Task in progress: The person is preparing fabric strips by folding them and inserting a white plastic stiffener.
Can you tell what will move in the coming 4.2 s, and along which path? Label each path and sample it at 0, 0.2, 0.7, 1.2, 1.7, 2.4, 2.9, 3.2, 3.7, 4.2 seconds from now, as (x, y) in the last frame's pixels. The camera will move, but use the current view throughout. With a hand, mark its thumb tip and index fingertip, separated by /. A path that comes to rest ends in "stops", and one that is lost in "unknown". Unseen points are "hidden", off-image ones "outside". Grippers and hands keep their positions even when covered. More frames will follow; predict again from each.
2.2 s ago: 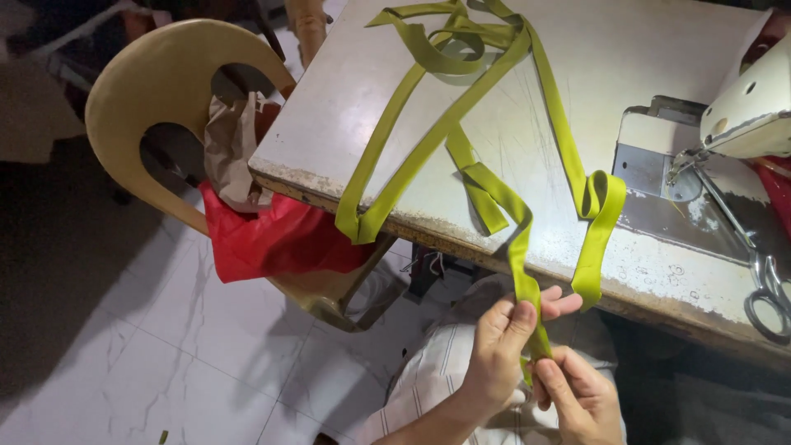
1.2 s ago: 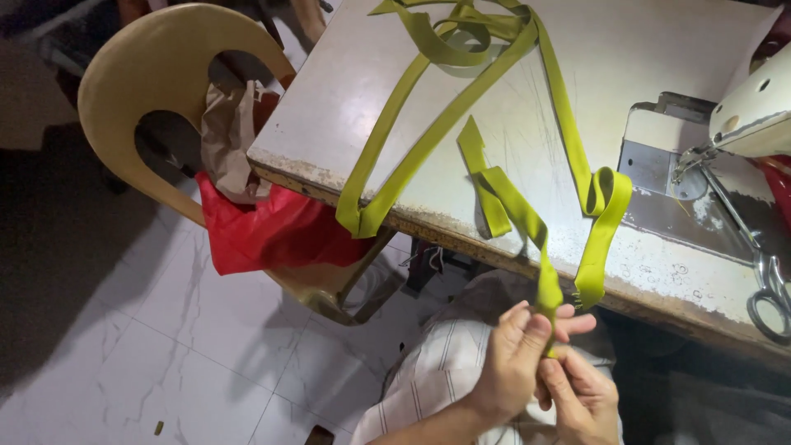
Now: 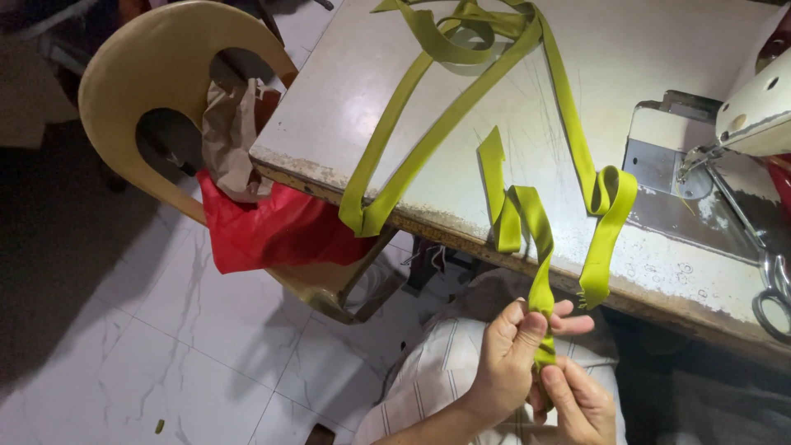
green fabric strip: (541, 298) (555, 300) (534, 294) (561, 306) (558, 303) (561, 317) (551, 323) (532, 312) (545, 329) (533, 318)
left hand: (539, 313)/(562, 315) (558, 332)/(583, 341) (539, 314)/(555, 338) (567, 329)/(587, 343) (563, 315)/(579, 320) (566, 330)/(580, 319) (560, 341)/(572, 339) (543, 326)/(558, 323) (562, 348)/(572, 339) (548, 338)/(558, 326)
right hand: (547, 369)/(529, 383) (560, 360)/(544, 373) (547, 379)/(535, 392) (558, 352)/(545, 352) (557, 355)/(539, 373) (556, 360)/(538, 332) (552, 358)/(533, 372) (543, 371)/(526, 378) (554, 363)/(538, 385) (549, 370)/(525, 355)

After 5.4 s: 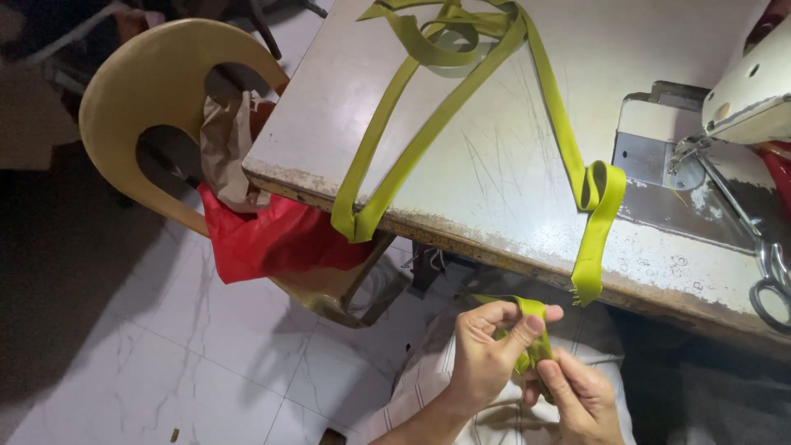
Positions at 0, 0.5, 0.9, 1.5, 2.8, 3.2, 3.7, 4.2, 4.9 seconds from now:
green fabric strip: (534, 315) (528, 314) (532, 321) (540, 318) (523, 322) (523, 324) (515, 333) stops
left hand: (543, 316)/(551, 318) (540, 325)/(550, 316) (555, 338)/(566, 324) (556, 343)/(569, 331) (547, 342)/(558, 333) (546, 336)/(559, 324) (535, 353)/(546, 356) (536, 335)/(553, 327) (535, 347)/(548, 352)
right hand: (544, 364)/(528, 385) (540, 371)/(524, 385) (541, 368)/(527, 383) (541, 367)/(527, 352) (541, 375)/(526, 367) (543, 369)/(531, 385) (529, 388)/(519, 389) (541, 377)/(528, 396) (537, 381)/(526, 399)

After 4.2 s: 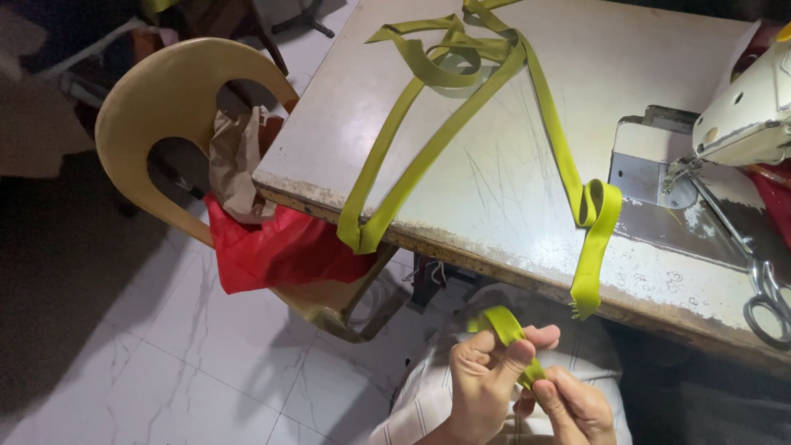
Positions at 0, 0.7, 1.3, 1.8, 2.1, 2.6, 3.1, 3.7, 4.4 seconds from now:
green fabric strip: (509, 331) (510, 338) (534, 337) (526, 330) (516, 331) (530, 336) (527, 331) (516, 325) (430, 270)
left hand: (531, 342)/(547, 335) (529, 354)/(543, 360) (554, 362)/(563, 350) (544, 350)/(557, 341) (537, 342)/(549, 335) (546, 360)/(556, 351) (544, 350)/(559, 339) (526, 334)/(540, 335) (337, 222)/(331, 208)
right hand: (536, 385)/(524, 405) (532, 391)/(521, 409) (542, 372)/(524, 359) (539, 379)/(523, 361) (535, 381)/(523, 398) (535, 379)/(524, 351) (542, 382)/(525, 386) (534, 386)/(519, 406) (533, 383)/(524, 354)

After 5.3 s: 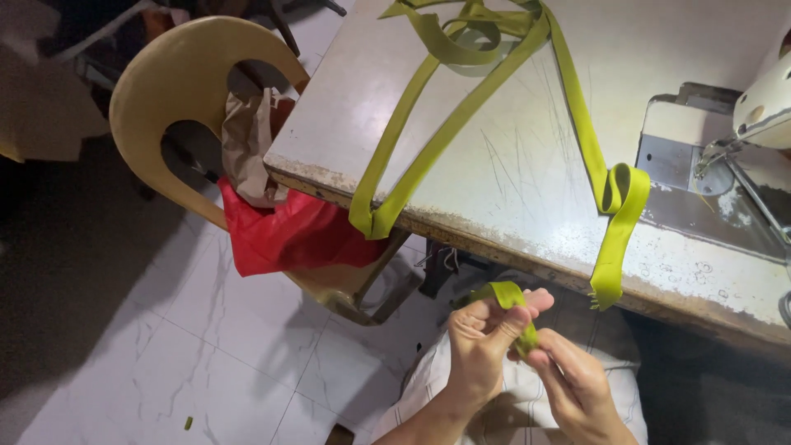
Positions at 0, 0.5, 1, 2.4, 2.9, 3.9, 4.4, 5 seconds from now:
green fabric strip: (517, 307) (541, 314) (523, 310) (530, 302) (515, 303) (505, 312) (511, 317) (505, 322)
left hand: (529, 308)/(536, 298) (556, 345)/(564, 322) (533, 317)/(551, 316) (542, 323)/(553, 324) (533, 328)/(545, 322) (531, 332)/(542, 329) (524, 326)/(529, 307) (526, 324)/(535, 327)
right hand: (533, 356)/(522, 358) (546, 355)/(545, 351) (535, 357)/(539, 352) (536, 346)/(531, 365) (533, 363)/(522, 374) (532, 365)/(517, 364) (536, 360)/(525, 371) (534, 370)/(522, 380)

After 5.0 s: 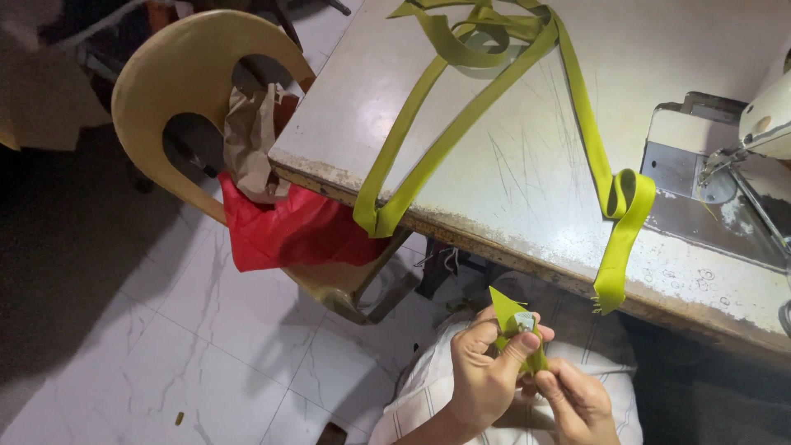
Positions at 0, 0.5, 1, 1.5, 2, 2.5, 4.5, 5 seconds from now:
green fabric strip: (512, 326) (531, 330) (499, 327) (479, 338) hidden hidden (449, 316) (437, 315)
white plastic stiffener strip: (525, 321) (542, 327) (478, 283) (543, 322) (602, 357) (615, 361) hidden hidden
left hand: (535, 330)/(543, 332) (533, 337)/(523, 325) (462, 266)/(464, 264) unknown
right hand: (539, 376)/(526, 386) (548, 361)/(533, 366) (520, 355)/(519, 375) (494, 349)/(498, 346) (600, 393)/(590, 375) (620, 379)/(605, 370) unknown

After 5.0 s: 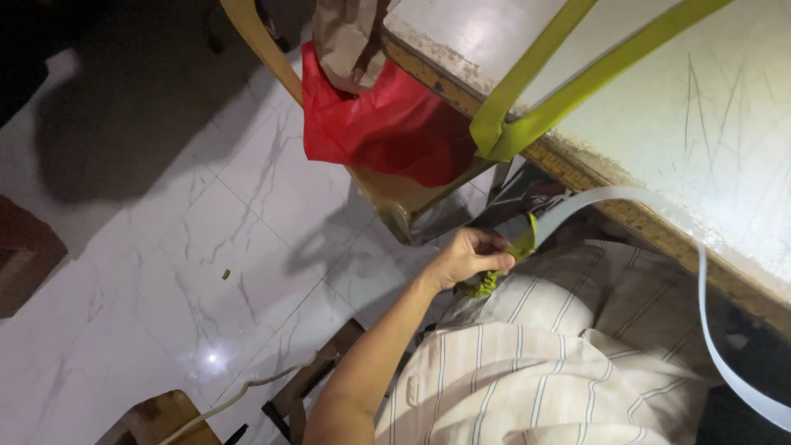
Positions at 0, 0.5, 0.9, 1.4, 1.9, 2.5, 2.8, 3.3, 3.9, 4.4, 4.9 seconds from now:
green fabric strip: (509, 257) (506, 309) hidden hidden hidden hidden hidden hidden hidden hidden hidden
white plastic stiffener strip: hidden hidden (715, 403) (687, 395) (750, 427) (721, 417) (718, 398) (770, 409) stops
left hand: (510, 262)/(508, 254) (523, 283)/(548, 278) (710, 317)/(710, 334) (790, 302)/(771, 267) (785, 337)/outside outside outside outside (775, 392)/outside (766, 388)/outside (788, 393)/outside

